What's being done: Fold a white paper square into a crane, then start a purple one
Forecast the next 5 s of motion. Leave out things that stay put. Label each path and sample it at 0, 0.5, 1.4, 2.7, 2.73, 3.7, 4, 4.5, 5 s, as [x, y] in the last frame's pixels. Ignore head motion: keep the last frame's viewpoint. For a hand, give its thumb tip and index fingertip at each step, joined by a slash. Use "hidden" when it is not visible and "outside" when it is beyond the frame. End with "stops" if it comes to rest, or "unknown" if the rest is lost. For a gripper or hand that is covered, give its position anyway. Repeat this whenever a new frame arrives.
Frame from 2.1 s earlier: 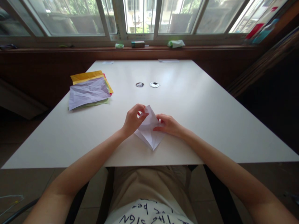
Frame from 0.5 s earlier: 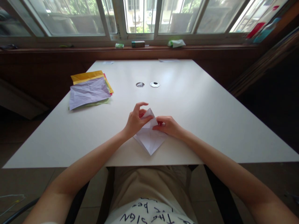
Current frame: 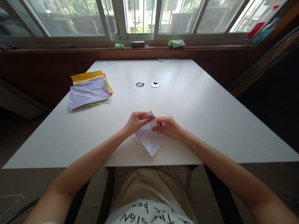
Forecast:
white folded origami paper: [150, 134] [150, 135] [149, 135] [148, 136] [148, 136] [148, 132] [150, 131] [152, 126] [152, 127]
left hand: [155, 118]/[154, 120] [153, 113]/[153, 114] [154, 121]/[150, 124] [153, 114]/[152, 114] [153, 114]/[152, 114] [150, 111]/[149, 111] [153, 116]/[153, 114] [146, 119]/[146, 120] [146, 119]/[147, 118]
right hand: [153, 128]/[157, 129] [154, 129]/[156, 130] [154, 124]/[159, 130] [156, 125]/[164, 129] [156, 125]/[164, 129] [154, 126]/[158, 129] [156, 125]/[158, 128] [159, 122]/[161, 125] [158, 122]/[158, 125]

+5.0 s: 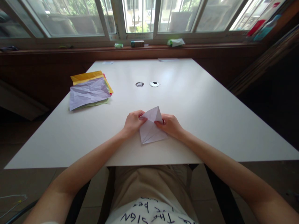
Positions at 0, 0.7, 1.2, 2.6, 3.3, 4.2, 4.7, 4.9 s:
white folded origami paper: [151, 126] [157, 124] [154, 123] [155, 117] stops
left hand: [146, 118]/[147, 118] [148, 120]/[150, 117] [146, 119]/[149, 115] [150, 121]/[150, 106] [153, 126]/[152, 105] [155, 130]/[150, 129] [155, 133]/[151, 131] [156, 134]/[151, 132]
right hand: [157, 122]/[158, 124] [162, 115]/[165, 110] [156, 120]/[160, 121] [155, 132]/[153, 126] [155, 134]/[153, 126] [154, 124]/[156, 124] stops

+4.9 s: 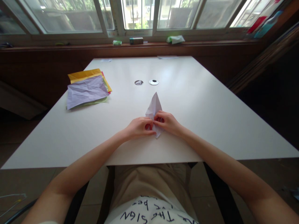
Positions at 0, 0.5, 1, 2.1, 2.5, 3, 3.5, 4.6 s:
white folded origami paper: [154, 116] [154, 116] [153, 117] [154, 117] [154, 117] [154, 117] [154, 117] [155, 124]
left hand: [155, 133]/[150, 130] [153, 133]/[156, 135] [149, 137]/[157, 138] [151, 141]/[157, 139] [148, 133]/[152, 130] [149, 136]/[154, 133] [150, 140]/[157, 138] [150, 132]/[152, 133]

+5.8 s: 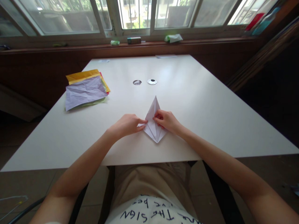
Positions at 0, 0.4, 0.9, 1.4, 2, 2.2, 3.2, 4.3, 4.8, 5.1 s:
white folded origami paper: [154, 122] [154, 122] [153, 122] [154, 122] [154, 123] [154, 123] [153, 128] [154, 129] [153, 131] [153, 131]
left hand: [145, 126]/[148, 123] [148, 135]/[152, 135] [150, 143]/[157, 144] [151, 139]/[153, 142] [148, 119]/[147, 118] [148, 119]/[146, 119] [147, 122]/[143, 123] [151, 121]/[146, 125] [152, 120]/[152, 120] [152, 119]/[150, 121]
right hand: [155, 119]/[156, 120] [155, 119]/[156, 120] [155, 119]/[156, 120] [155, 119]/[156, 120] [155, 120]/[156, 120] [156, 120]/[157, 118] [155, 121]/[154, 120] [152, 119]/[151, 120] [150, 120]/[151, 121] [150, 121]/[150, 122]

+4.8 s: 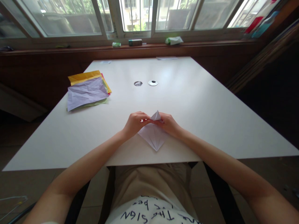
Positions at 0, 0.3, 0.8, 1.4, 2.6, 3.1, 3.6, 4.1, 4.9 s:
white folded origami paper: [154, 131] [154, 132] [154, 134] [151, 135] [156, 140] [155, 135] stops
right hand: [151, 121]/[153, 122] [151, 121]/[151, 123] [152, 123]/[153, 125] [153, 123]/[150, 124] [154, 119]/[150, 124] [156, 116]/[163, 122] stops

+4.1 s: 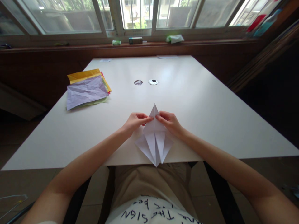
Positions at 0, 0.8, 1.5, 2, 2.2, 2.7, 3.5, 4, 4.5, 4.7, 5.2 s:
left hand: [154, 118]/[150, 122] [154, 118]/[150, 121] [154, 117]/[151, 120] [154, 115]/[151, 117] [153, 116]/[152, 116] [154, 116]/[153, 117] [153, 114]/[155, 114] [152, 112]/[152, 113] [150, 110]/[150, 113] [148, 108]/[151, 111] [153, 114]/[153, 114]
right hand: [156, 116]/[162, 122] [156, 116]/[162, 122] [154, 120]/[152, 120] [153, 123]/[151, 124] [153, 123]/[150, 123] [153, 124]/[151, 125] stops

